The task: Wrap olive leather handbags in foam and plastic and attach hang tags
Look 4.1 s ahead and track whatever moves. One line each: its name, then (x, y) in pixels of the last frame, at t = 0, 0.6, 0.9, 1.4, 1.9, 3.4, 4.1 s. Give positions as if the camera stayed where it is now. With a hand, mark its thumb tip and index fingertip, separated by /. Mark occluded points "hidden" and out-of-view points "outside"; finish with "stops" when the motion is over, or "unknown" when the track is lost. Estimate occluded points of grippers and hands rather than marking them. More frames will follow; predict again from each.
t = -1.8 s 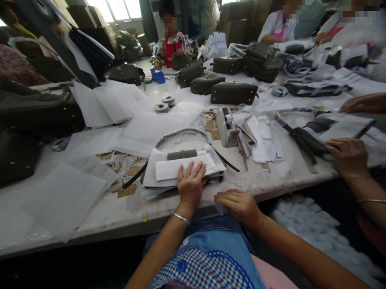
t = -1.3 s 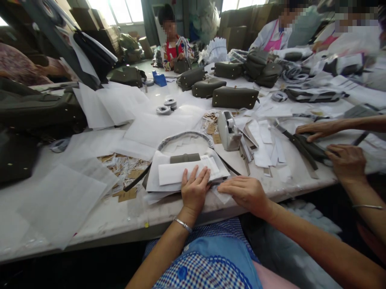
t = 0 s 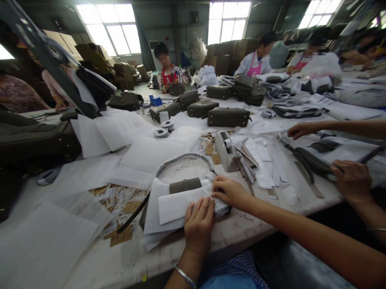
right hand: (213, 193)/(214, 193) (227, 141)/(225, 144) (230, 141)/(229, 144) (240, 168)/(241, 172) (246, 167)/(247, 171) (214, 199)/(213, 196) (202, 172)/(201, 170)

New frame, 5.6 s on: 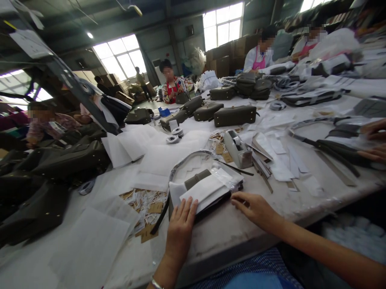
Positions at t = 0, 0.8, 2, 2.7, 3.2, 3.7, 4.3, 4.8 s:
olive handbag wrapped in white foam: (202, 189) (197, 184) (200, 188) (192, 187) (186, 183) (181, 172) (224, 205) (220, 207)
clear plastic strip: (225, 177) (212, 165) (221, 171) (205, 166) (197, 162) (188, 148) (251, 193) hidden
clear plastic strip: hidden hidden (289, 222) (279, 196) (244, 202) (215, 207) (197, 180) (187, 164)
left hand: (188, 215)/(196, 201) (193, 214)/(187, 200) (191, 215)/(193, 203) (184, 213)/(173, 201) (180, 214)/(168, 203) (177, 202)/(163, 193) (211, 237)/(216, 226) (212, 239)/(221, 229)
right hand: (232, 199)/(229, 199) (211, 216)/(202, 201) (291, 212)/(287, 214) (269, 169)/(263, 169) unknown

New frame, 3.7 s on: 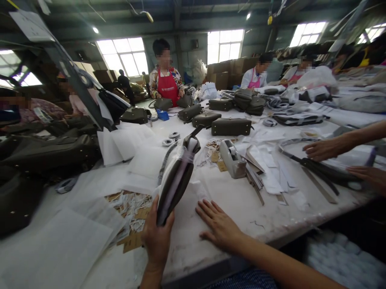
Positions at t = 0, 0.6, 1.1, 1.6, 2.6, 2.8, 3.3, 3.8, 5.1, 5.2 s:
olive handbag wrapped in white foam: (177, 177) (219, 219) (212, 218) stops
clear plastic strip: (188, 153) (246, 203) hidden hidden hidden hidden hidden (241, 197) stops
clear plastic strip: (208, 217) (192, 186) (182, 169) (189, 181) (205, 223) (207, 224) (211, 236) (214, 244) (208, 231) (207, 230)
left hand: (170, 209)/(156, 197) (203, 249)/(209, 237) (204, 251)/(214, 240) (204, 247)/(213, 237) (206, 251)/(210, 233) (205, 249)/(210, 232) (203, 247)/(211, 233) (210, 249)/(209, 228) (202, 246)/(210, 231) (202, 246)/(210, 231)
right hand: (201, 239)/(195, 210) (225, 260)/(212, 248) (187, 181)/(191, 180) (187, 189)/(192, 185) (203, 200)/(202, 197) (196, 200)/(199, 204) (207, 225)/(197, 221) (235, 268)/(224, 262) (196, 201)/(199, 204) (195, 203)/(198, 207)

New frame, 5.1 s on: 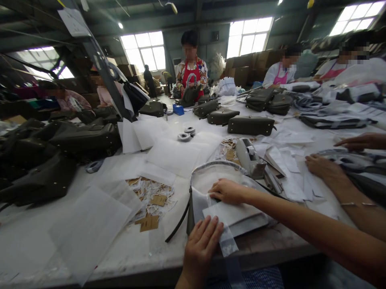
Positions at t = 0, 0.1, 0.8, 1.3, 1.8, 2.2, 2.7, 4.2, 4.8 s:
clear plastic strip: (220, 226) (220, 225) (214, 214) (214, 215) (213, 218) (212, 215) (212, 216) (211, 208) (210, 204)
left hand: (214, 239)/(223, 226) (215, 239)/(223, 226) (208, 223)/(216, 212) (207, 222)/(215, 210) (205, 220)/(215, 209) (206, 221)/(214, 209) (206, 220)/(215, 209) (215, 230)/(217, 209) (210, 221)/(216, 206)
right hand: (209, 196)/(212, 199) (207, 198)/(210, 202) (211, 189)/(204, 183) (224, 227)/(217, 227) (221, 220)/(214, 216) (208, 187)/(210, 190) (210, 193)/(202, 189) (224, 234)/(218, 234) (232, 262)/(221, 257)

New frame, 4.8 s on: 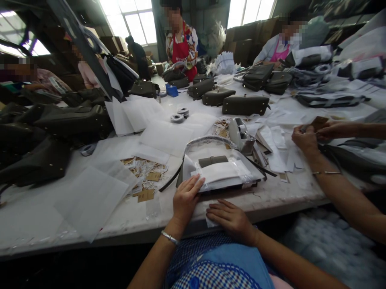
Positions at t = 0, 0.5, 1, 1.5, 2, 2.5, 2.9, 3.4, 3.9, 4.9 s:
right hand: (217, 220)/(208, 216) (219, 222)/(209, 223) (203, 176)/(203, 179) (201, 177)/(203, 175) (219, 149)/(216, 147) unknown

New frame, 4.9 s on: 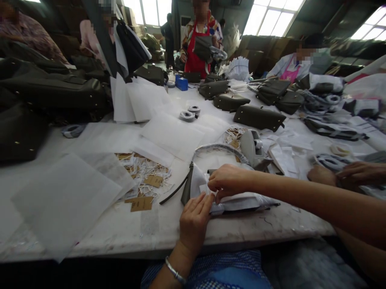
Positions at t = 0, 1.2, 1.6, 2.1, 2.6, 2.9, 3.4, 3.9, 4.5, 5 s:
olive handbag wrapped in white foam: (228, 193) (228, 193) (228, 193) (228, 193) (228, 193) (228, 193) (215, 187) (206, 182) (212, 183) (212, 183)
left hand: (208, 207)/(214, 196) (207, 208)/(214, 198) (204, 208)/(213, 196) (204, 209)/(215, 198) (204, 210)/(214, 198) (206, 211)/(215, 199) (188, 180)/(183, 172) (186, 197)/(173, 175) (182, 150)/(189, 145) (200, 117)/(197, 114)
right hand: (217, 202)/(218, 194) (210, 189)/(208, 186) (204, 181)/(205, 176) (208, 172)/(204, 163) (202, 183)/(203, 176) (205, 169)/(205, 171) (257, 184)/(259, 174) (279, 170)/(276, 156) (283, 174)/(282, 161) unknown

